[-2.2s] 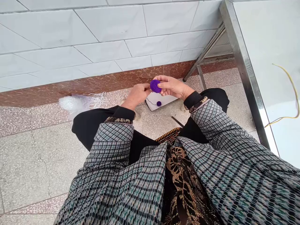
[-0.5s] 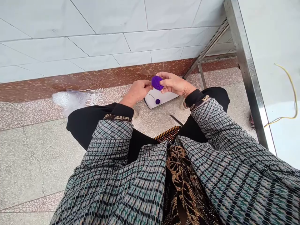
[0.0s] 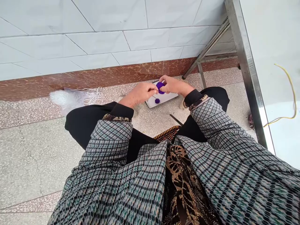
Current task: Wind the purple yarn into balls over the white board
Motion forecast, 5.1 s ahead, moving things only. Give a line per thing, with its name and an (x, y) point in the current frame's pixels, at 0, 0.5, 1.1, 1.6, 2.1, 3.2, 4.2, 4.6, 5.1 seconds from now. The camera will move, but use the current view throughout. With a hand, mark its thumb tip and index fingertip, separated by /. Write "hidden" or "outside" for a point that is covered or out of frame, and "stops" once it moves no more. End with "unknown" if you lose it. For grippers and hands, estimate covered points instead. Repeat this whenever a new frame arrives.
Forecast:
large purple yarn ball: (160, 88) (161, 72) (159, 92) (159, 77) (157, 90) (158, 76) (157, 78) (160, 86) (155, 107)
left hand: (155, 92)/(156, 95) (159, 95)/(159, 98) (152, 87)/(152, 92) (159, 96)/(158, 100) (149, 83)/(150, 87) (149, 84)/(150, 87) (155, 87)/(156, 90) (156, 90)/(157, 93) (144, 93)/(144, 87)
right hand: (160, 92)/(158, 84) (154, 70)/(160, 70) (157, 96)/(156, 90) (155, 79)/(159, 74) (156, 93)/(154, 85) (153, 76)/(156, 73) (153, 80)/(156, 74) (159, 90)/(159, 86) (160, 89)/(160, 84)

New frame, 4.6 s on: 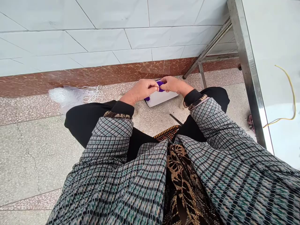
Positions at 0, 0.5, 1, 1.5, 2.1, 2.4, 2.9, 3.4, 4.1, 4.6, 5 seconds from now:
large purple yarn ball: (160, 86) (155, 106) hidden hidden (156, 77) (155, 63) (159, 67) (156, 61) (150, 67) (153, 71) (155, 72)
left hand: (156, 90)/(157, 93) (144, 92)/(144, 87) (137, 91)/(141, 84) (139, 102)/(144, 96) (153, 83)/(157, 72) (156, 73)/(157, 62) (153, 70)/(151, 73) (148, 49)/(147, 63) (147, 54)/(144, 65) (153, 66)/(149, 69) (141, 58)/(143, 62)

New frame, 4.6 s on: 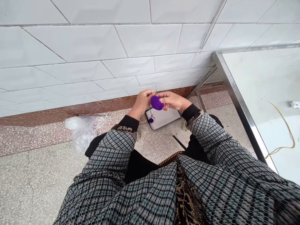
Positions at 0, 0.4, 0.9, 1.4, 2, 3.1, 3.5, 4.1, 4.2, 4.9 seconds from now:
large purple yarn ball: (157, 103) (158, 103) (161, 86) (164, 97) (163, 101) (163, 102) (166, 106) (166, 105) (165, 109) (164, 108)
left hand: (157, 95)/(154, 98) (147, 89)/(149, 93) (160, 95)/(161, 99) (157, 98)/(156, 102) (154, 98)/(153, 101) (158, 98)/(157, 101) (159, 103)/(159, 106) (161, 106)/(161, 109) (159, 102)/(159, 105) (156, 100)/(158, 103)
right hand: (154, 101)/(154, 100) (155, 101)/(156, 100) (158, 86)/(162, 85) (162, 100)/(162, 96) (163, 105)/(161, 99) (161, 103)/(161, 98) (166, 108)/(165, 103) (165, 106)/(164, 101) (165, 111)/(163, 106) (163, 110)/(162, 104)

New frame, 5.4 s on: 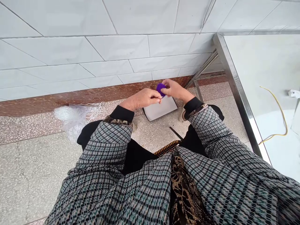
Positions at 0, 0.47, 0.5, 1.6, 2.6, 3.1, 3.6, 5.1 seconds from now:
large purple yarn ball: (161, 89) (164, 79) (163, 80) (164, 85) (164, 84) (158, 87) (169, 77) (158, 93)
left hand: (159, 100)/(158, 104) (159, 100)/(157, 104) (159, 101)/(158, 105) (158, 97)/(159, 101) (160, 99)/(159, 102) (156, 90)/(156, 93) (161, 107)/(160, 111) (152, 92)/(153, 96)
right hand: (159, 91)/(162, 86) (159, 73)/(163, 76) (158, 75)/(163, 77) (161, 88)/(164, 83) (160, 88)/(165, 81) (155, 91)/(158, 85) (165, 76)/(171, 76) (160, 97)/(157, 91)

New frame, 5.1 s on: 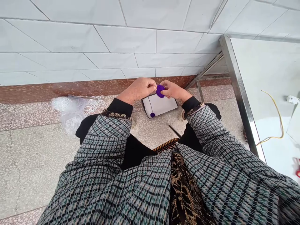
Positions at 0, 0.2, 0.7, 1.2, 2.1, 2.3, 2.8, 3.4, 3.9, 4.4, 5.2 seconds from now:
large purple yarn ball: (160, 91) (160, 95) (163, 91) (167, 77) (164, 87) (161, 97) (168, 80) (169, 77) (161, 94) (165, 82) (167, 77)
left hand: (154, 89)/(155, 93) (153, 87)/(154, 90) (156, 89)/(156, 93) (161, 96)/(161, 100) (159, 95)/(159, 99) (154, 88)/(156, 92) (161, 100)/(161, 104) (160, 93)/(160, 97) (155, 85)/(157, 88) (162, 95)/(162, 98) (163, 97)/(162, 101)
right hand: (161, 95)/(159, 88) (159, 98)/(159, 93) (162, 95)/(162, 87) (161, 72)/(168, 77) (162, 90)/(164, 85) (162, 101)/(159, 95) (163, 78)/(167, 79) (164, 75)/(169, 76) (159, 95)/(160, 92) (162, 84)/(167, 79) (159, 76)/(168, 75)

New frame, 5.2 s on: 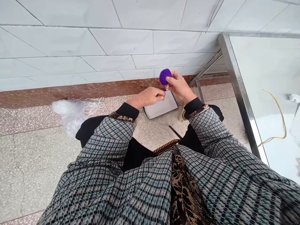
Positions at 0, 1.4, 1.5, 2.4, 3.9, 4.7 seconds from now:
large purple yarn ball: (165, 77) (165, 89) (167, 87) (171, 77) (167, 80) (165, 82)
left hand: (162, 98)/(161, 102) (156, 84)/(153, 89) (158, 84)/(155, 89) (164, 99)/(164, 103) (162, 102)/(161, 105) (161, 96)/(161, 99)
right hand: (157, 76)/(166, 75) (165, 94)/(163, 84) (167, 91)/(166, 82) (165, 77)/(172, 73) (163, 81)/(167, 77) (163, 86)/(165, 78)

